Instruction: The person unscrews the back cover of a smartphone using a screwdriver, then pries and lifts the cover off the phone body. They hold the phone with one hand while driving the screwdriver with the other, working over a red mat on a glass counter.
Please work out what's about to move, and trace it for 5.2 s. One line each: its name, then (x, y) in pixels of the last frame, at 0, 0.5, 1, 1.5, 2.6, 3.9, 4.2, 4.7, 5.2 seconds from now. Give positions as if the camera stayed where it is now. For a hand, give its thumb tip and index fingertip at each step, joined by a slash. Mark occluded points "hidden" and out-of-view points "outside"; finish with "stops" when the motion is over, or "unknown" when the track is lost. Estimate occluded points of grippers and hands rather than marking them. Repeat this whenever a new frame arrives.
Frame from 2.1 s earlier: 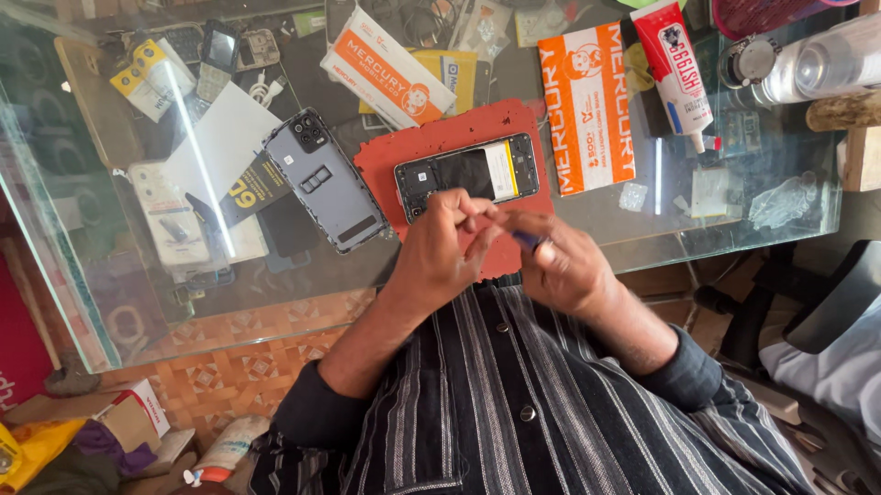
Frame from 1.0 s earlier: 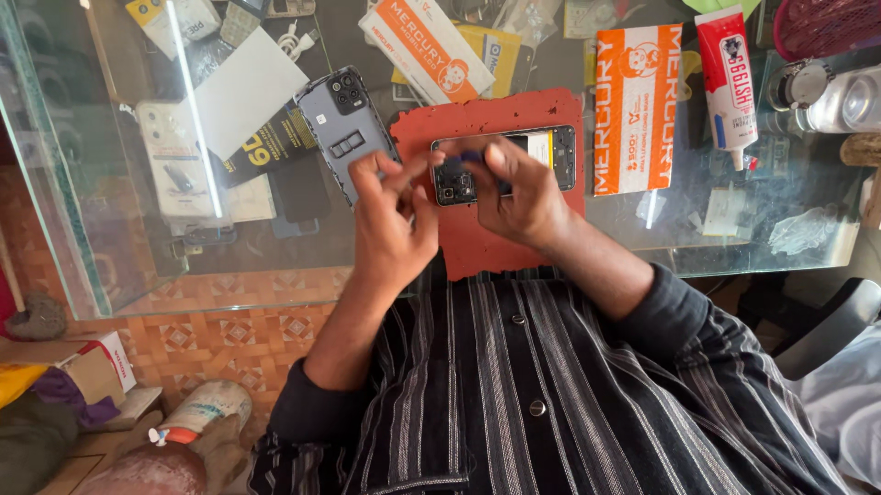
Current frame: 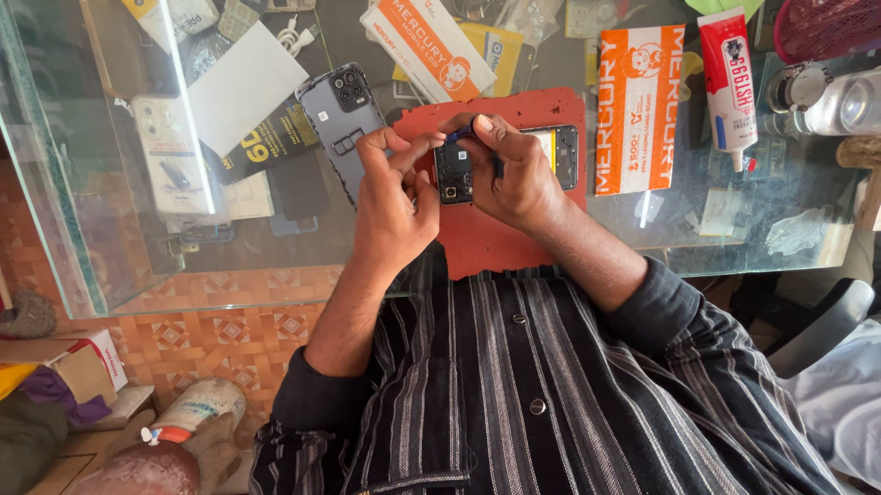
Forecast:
grey phone back cover: (347, 131) (347, 131) (347, 131) (347, 131) (358, 141) (274, 146) (284, 149) (292, 151) (292, 151)
slim blue screwdriver: (458, 136) (459, 140) (462, 171) (454, 171) (455, 173) (457, 168) (457, 168) (619, 103) (632, 174)
left hand: (422, 174)/(401, 147) (424, 180)/(401, 153) (424, 209)/(402, 183) (453, 208)/(408, 161) (383, 171)/(324, 159) (287, 160)/(268, 176) (273, 173)/(237, 178) (464, 206)/(430, 158) (523, 227)/(507, 169)
right hand: (463, 135)/(482, 121) (468, 144)/(483, 132) (467, 176)/(482, 157) (448, 180)/(468, 160) (451, 178)/(464, 151) (452, 178)/(477, 152) (446, 176)/(474, 152) (598, 115)/(623, 75) (580, 172)/(592, 155)

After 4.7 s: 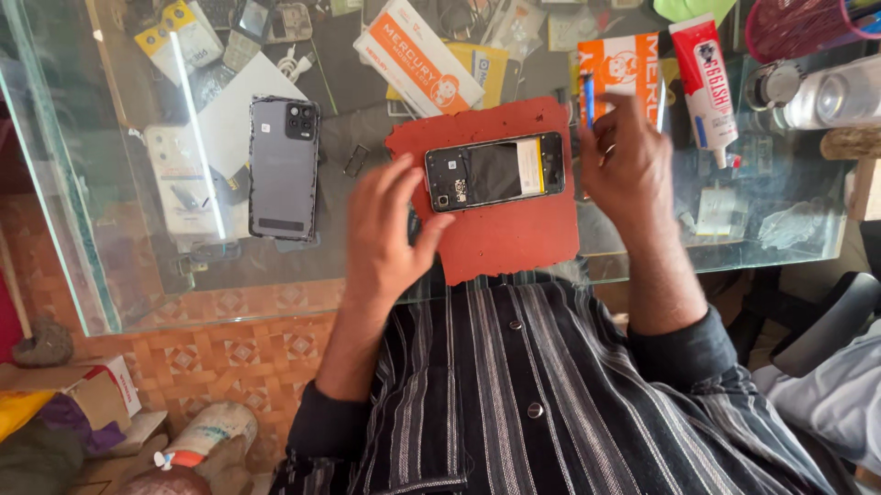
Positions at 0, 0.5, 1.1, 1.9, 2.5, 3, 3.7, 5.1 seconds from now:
slim blue screwdriver: (589, 102) (594, 128) (534, 129) stops
left hand: (453, 209)/(418, 164) (511, 226)/(491, 171) (106, 374)/(75, 359) outside outside outside unknown
right hand: (578, 117)/(597, 78) (561, 170)/(570, 153) (184, 316)/(144, 299) outside unknown

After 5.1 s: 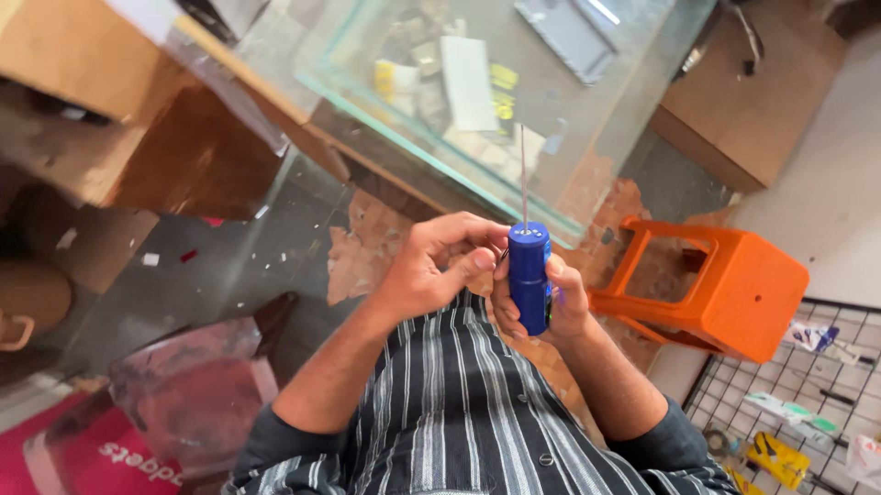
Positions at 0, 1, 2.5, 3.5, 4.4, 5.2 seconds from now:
thick blue electric tool with metal rod: (529, 275) (786, 46) outside outside outside outside
left hand: (488, 256)/(504, 235) (753, 60)/(745, 51) outside outside outside outside
right hand: (557, 263)/(503, 276) (769, 51)/(775, 24) outside outside outside outside

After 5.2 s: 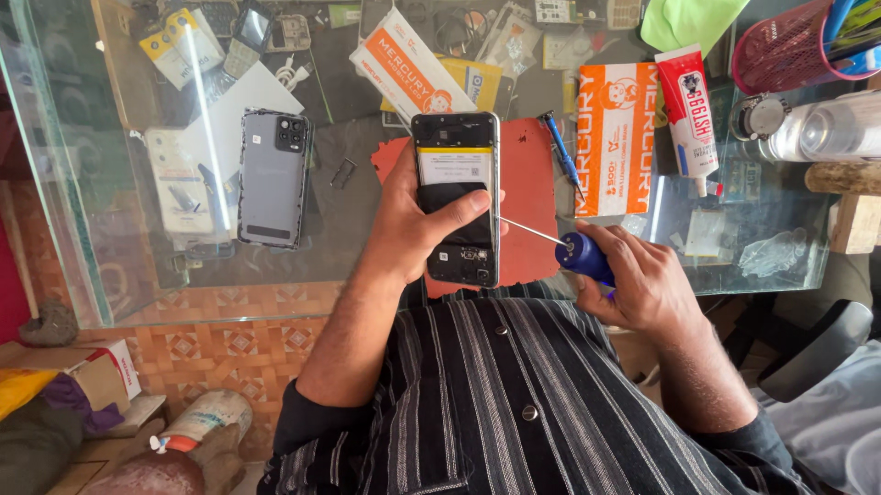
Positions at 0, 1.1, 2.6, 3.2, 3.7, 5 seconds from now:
opened smartphone body: (458, 199) (469, 223) (458, 214) (461, 215) (463, 219) (490, 234)
thick blue electric tool with metal rod: (586, 257) (598, 253) (564, 259) (567, 259) (563, 259) (608, 229)
left hand: (485, 195)/(466, 138) (495, 221)/(483, 161) (505, 203)/(493, 185) (508, 204)/(486, 177) (513, 205)/(488, 183) (510, 206)/(494, 172)
right hand: (583, 270)/(589, 223) (589, 263)/(603, 217) (560, 276)/(576, 215) (562, 272)/(577, 213) (561, 272)/(574, 213) (586, 246)/(593, 194)

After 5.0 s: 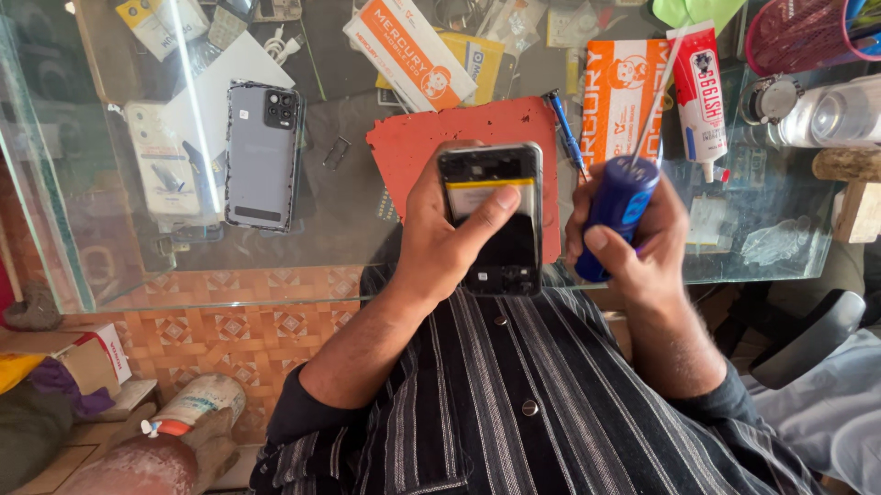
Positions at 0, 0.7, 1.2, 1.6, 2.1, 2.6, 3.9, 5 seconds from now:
opened smartphone body: (496, 217) (512, 244) (501, 233) (479, 219) (477, 216) (482, 220) (485, 225) (468, 236)
thick blue electric tool with metal rod: (615, 216) (614, 199) (614, 209) (602, 237) (600, 233) (584, 237) (581, 242) (606, 229)
left hand: (513, 190)/(497, 153) (542, 222)/(523, 180) (524, 190)/(505, 150) (502, 179)/(470, 132) (503, 182)/(470, 135) (507, 182)/(460, 151) (515, 192)/(476, 163) (512, 195)/(489, 170)
right hand: (592, 233)/(600, 179) (573, 216)/(583, 163) (635, 219)/(594, 169) (595, 252)/(603, 198) (594, 247)/(598, 196) (579, 256)/(582, 200) (575, 258)/(585, 205) (600, 242)/(613, 190)

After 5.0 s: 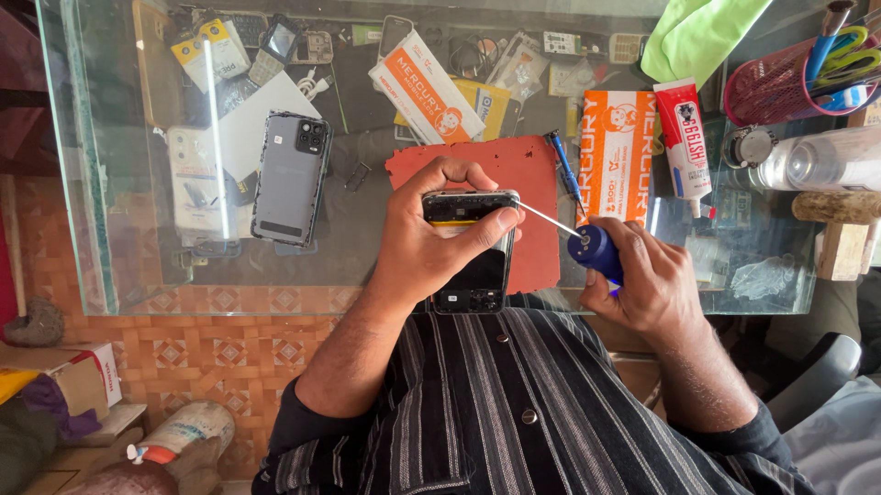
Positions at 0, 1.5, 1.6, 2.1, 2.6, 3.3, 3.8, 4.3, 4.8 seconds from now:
left hand: (510, 215)/(491, 193) (520, 221)/(499, 201) (517, 225)/(498, 206) (523, 235)/(506, 220) (531, 229)/(512, 211) (527, 223)/(506, 206) (527, 223)/(506, 197) (516, 217)/(495, 193) (523, 222)/(502, 199)

